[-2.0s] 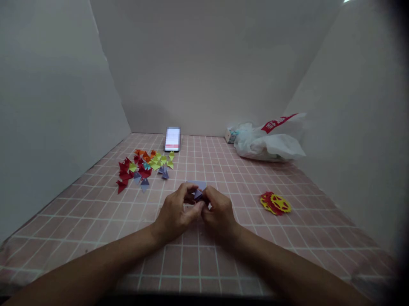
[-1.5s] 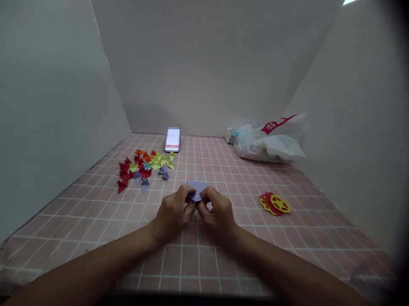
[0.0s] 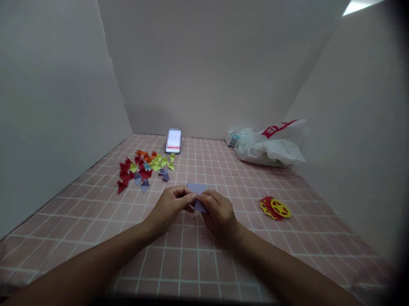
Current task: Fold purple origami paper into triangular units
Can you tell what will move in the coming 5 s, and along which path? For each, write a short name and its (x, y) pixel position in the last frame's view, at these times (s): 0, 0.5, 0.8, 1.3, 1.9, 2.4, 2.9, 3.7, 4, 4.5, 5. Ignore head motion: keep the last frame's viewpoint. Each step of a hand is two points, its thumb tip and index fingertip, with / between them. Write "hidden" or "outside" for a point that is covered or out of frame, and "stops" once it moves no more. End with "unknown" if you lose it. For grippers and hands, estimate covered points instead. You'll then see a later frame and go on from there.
purple origami paper: (198, 199) (195, 198) (196, 198) (196, 194) (200, 194) (198, 190) (197, 193) stops
right hand: (200, 201)/(195, 204) (202, 200)/(198, 200) (203, 200)/(199, 203) (200, 192)/(201, 199) (206, 185)/(206, 188) (206, 187)/(205, 192) (202, 191)/(203, 197) (202, 192)/(203, 197) (201, 192)/(203, 196) (203, 190)/(201, 195) (198, 194)/(201, 199)

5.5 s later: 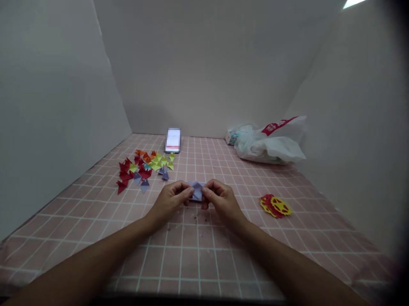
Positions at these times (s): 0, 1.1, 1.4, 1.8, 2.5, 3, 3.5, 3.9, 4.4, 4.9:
left hand: (196, 191)/(193, 197) (191, 188)/(187, 197) (195, 192)/(192, 195) (194, 191)/(189, 199) (192, 190)/(192, 190) (194, 192)/(189, 188) (192, 189)/(190, 189) (194, 194)/(191, 188) (191, 193)/(190, 190) (194, 195)/(194, 192)
right hand: (201, 188)/(205, 196) (196, 194)/(202, 199) (195, 196)/(202, 200) (193, 200)/(200, 202) (196, 191)/(198, 195) (196, 191)/(201, 199) (196, 193)/(200, 196) (198, 193)/(201, 191) (197, 193)/(201, 193) (198, 193)/(200, 198)

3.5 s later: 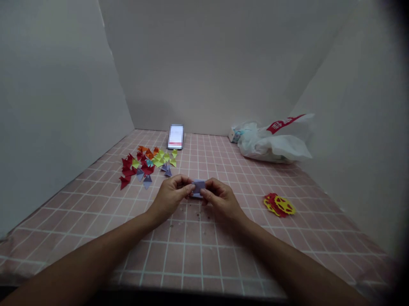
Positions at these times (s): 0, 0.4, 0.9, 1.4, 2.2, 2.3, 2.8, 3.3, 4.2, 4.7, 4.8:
left hand: (196, 186)/(194, 186) (198, 190)/(194, 185) (195, 189)/(193, 187) (197, 192)/(198, 189) (199, 192)/(202, 192) (199, 191)/(201, 192) (198, 192)/(199, 196) (198, 193)/(198, 195) (199, 191)/(197, 196) (201, 191)/(202, 194) (199, 191)/(201, 194)

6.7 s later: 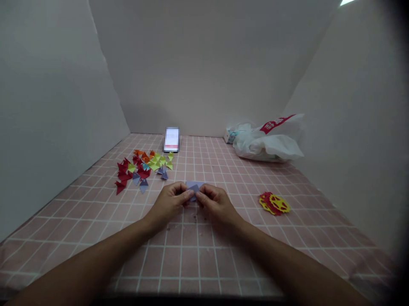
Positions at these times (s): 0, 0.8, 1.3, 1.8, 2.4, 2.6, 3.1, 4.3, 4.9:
left hand: (196, 192)/(189, 198) (196, 193)/(190, 198) (191, 188)/(188, 198) (195, 189)/(191, 198) (196, 190)/(191, 194) (195, 190)/(190, 193) (194, 188)/(193, 189) (195, 192)/(196, 180) (196, 193)/(191, 190)
right hand: (195, 194)/(201, 203) (196, 192)/(198, 201) (190, 200)/(195, 208) (194, 196)/(194, 206) (196, 193)/(200, 194) (199, 190)/(202, 190) (198, 190)/(200, 194) (198, 189)/(198, 194) (194, 193)/(196, 198)

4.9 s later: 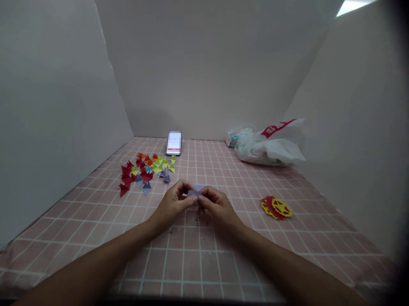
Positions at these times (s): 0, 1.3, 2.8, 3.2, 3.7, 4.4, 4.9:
left hand: (198, 196)/(194, 193) (194, 197)/(194, 184) (199, 197)/(196, 198) (198, 196)/(195, 195) (199, 196)/(197, 196) (200, 196)/(201, 194) (199, 196)/(200, 194)
right hand: (197, 195)/(199, 201) (195, 199)/(198, 197) (198, 196)/(199, 200) (197, 196)/(197, 201) (198, 196)/(199, 204) (202, 193)/(202, 199) (202, 195)/(204, 193)

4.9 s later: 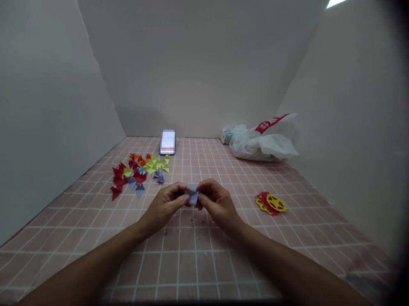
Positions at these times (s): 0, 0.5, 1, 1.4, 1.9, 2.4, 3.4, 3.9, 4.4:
left hand: (192, 196)/(193, 194) (190, 195)/(188, 194) (189, 196)/(187, 193) (191, 195)/(187, 201) (191, 196)/(185, 202) (190, 193)/(183, 198) (192, 195)/(185, 200) stops
right hand: (195, 195)/(197, 193) (193, 197)/(198, 196) (192, 195)/(195, 194) (194, 193)/(198, 199) (196, 193)/(198, 200) (192, 194)/(196, 201) (189, 197)/(195, 203) (191, 196)/(197, 207) (193, 195)/(198, 208)

